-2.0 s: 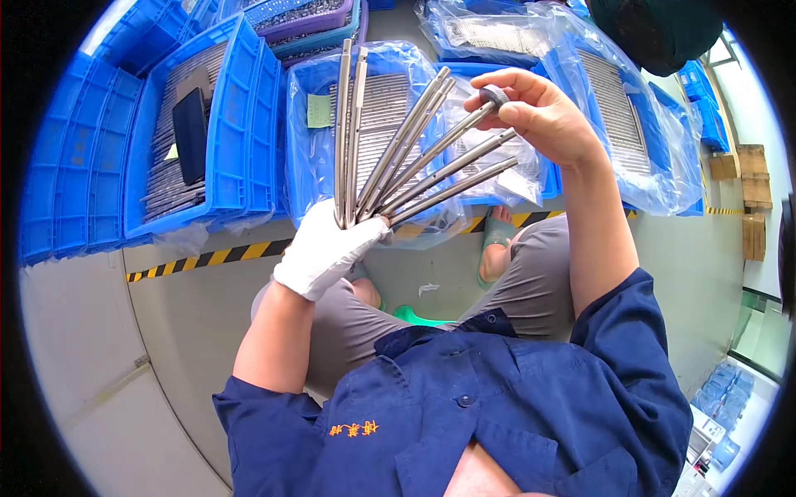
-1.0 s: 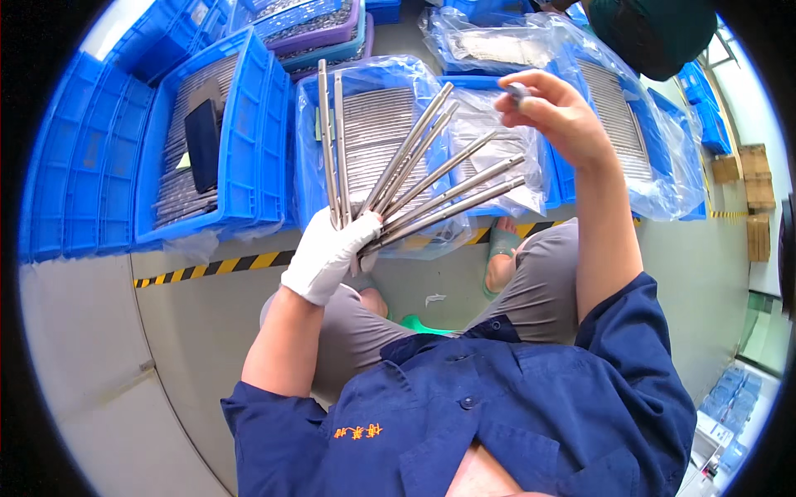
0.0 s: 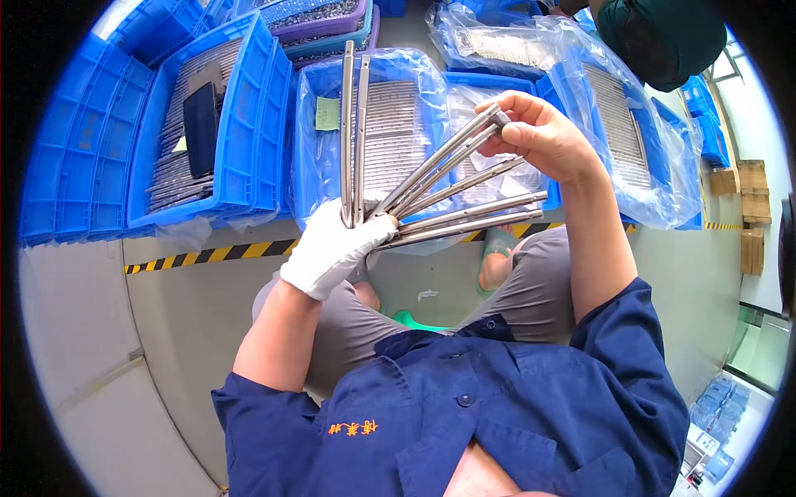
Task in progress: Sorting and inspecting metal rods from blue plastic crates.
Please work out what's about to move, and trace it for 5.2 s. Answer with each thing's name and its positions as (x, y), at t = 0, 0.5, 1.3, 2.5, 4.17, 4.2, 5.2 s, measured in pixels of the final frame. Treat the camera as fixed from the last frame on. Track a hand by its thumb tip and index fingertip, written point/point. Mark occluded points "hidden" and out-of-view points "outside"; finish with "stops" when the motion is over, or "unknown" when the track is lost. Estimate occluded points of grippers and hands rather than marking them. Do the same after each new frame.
bunch of steel rods: (417, 171) (416, 171) (427, 188) (430, 197) (482, 273) (482, 273) (369, 177)
round metal ring gauge: (500, 119) (498, 124) (501, 112) (488, 133) (506, 125) (509, 126) hidden
left hand: (392, 221)/(391, 222) (392, 218)/(393, 213) (401, 230)/(398, 225) (402, 236)/(399, 233) (444, 306)/(443, 292) (445, 306)/(444, 291) (395, 195)/(398, 201)
right hand: (504, 130)/(486, 113) (501, 133)/(488, 113) (506, 129)/(486, 101) (492, 148)/(476, 118) (524, 139)/(490, 116) (525, 143)/(493, 118) (439, 143)/(425, 142)

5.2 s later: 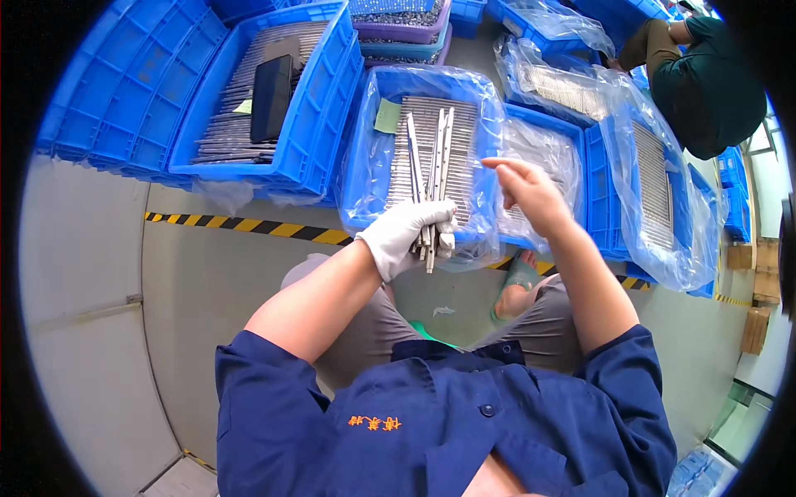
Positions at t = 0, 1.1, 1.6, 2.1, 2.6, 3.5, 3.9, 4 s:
bunch of steel rods: (432, 184) (540, 170) (523, 202) (528, 220) (460, 149) (459, 141) stops
left hand: (452, 206)/(452, 212) (417, 167)/(456, 170) (456, 215)/(482, 218) (456, 241)/(496, 250) (465, 212)/(460, 218) (451, 195)/(453, 203) (455, 197)/(454, 213) (452, 196)/(451, 207)
right hand: (497, 168)/(483, 165) (514, 162)/(512, 163) (485, 218)/(485, 211) (485, 241)/(483, 234) (527, 143)/(515, 138) (572, 129)/(552, 106) (554, 140)/(549, 111) (555, 139)/(552, 110)

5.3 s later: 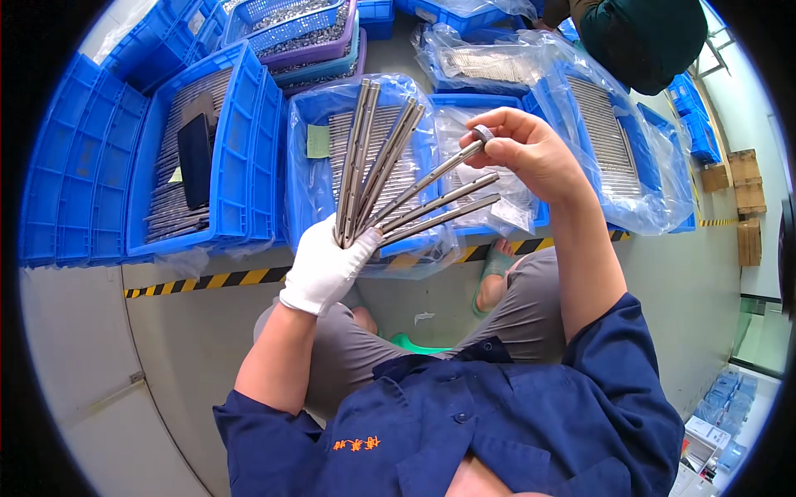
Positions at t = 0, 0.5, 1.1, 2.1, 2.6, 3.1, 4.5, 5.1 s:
bunch of steel rods: (396, 180) (386, 181) (428, 226) (435, 232) (458, 258) (462, 261) (353, 182) (373, 180)
round metal ring gauge: (483, 135) (480, 145) (484, 157) (485, 162) (479, 153) (482, 158) (538, 107) (547, 136)
left hand: (374, 233)/(368, 230) (372, 233)/(372, 227) (407, 273)/(411, 255) (417, 280)/(414, 266) (420, 300)/(422, 289) (426, 304)/(427, 292) (360, 220)/(358, 225) (347, 176)/(356, 163)
right hand: (486, 144)/(469, 127) (480, 155)/(469, 140) (494, 163)/(465, 149) (488, 182)/(472, 152) (483, 151)/(462, 144) (488, 171)/(468, 152) (556, 103)/(526, 90) (560, 131)/(535, 121)

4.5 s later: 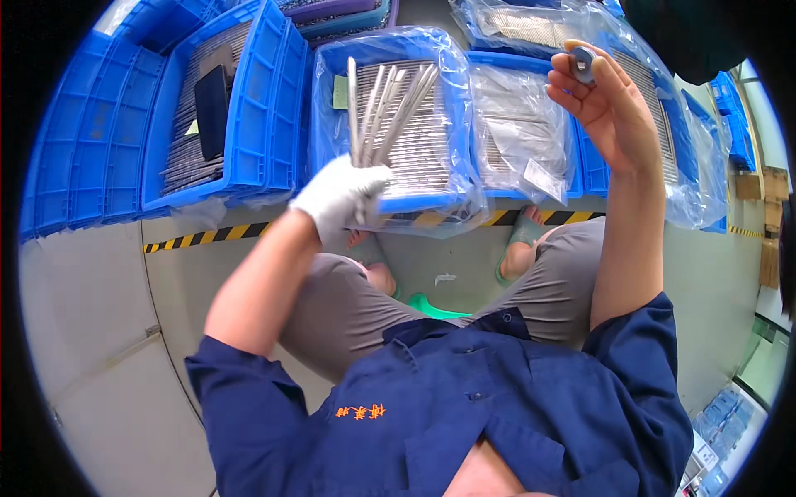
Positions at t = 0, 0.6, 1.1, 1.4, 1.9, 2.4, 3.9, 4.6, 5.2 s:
bunch of steel rods: (377, 134) (401, 134) (405, 139) (405, 141) (410, 142) (410, 142) hidden hidden hidden
round metal ring gauge: (582, 66) (590, 100) (579, 105) (574, 107) (566, 109) (568, 107) (682, 222) (679, 218) hidden
bunch of steel rods: hidden hidden hidden hidden hidden hidden (639, 160) (641, 156) (666, 78)
left hand: (381, 172)/(379, 178) (373, 129)/(383, 116) (398, 143)/(398, 114) (397, 141)/(401, 131) (399, 147)/(401, 144) (382, 118)/(369, 117) (626, 160)/(629, 130) (632, 147)/(631, 136) (639, 67)/(642, 60)
right hand: (602, 64)/(569, 46) (605, 96)/(577, 83) (594, 99)/(567, 89) unknown

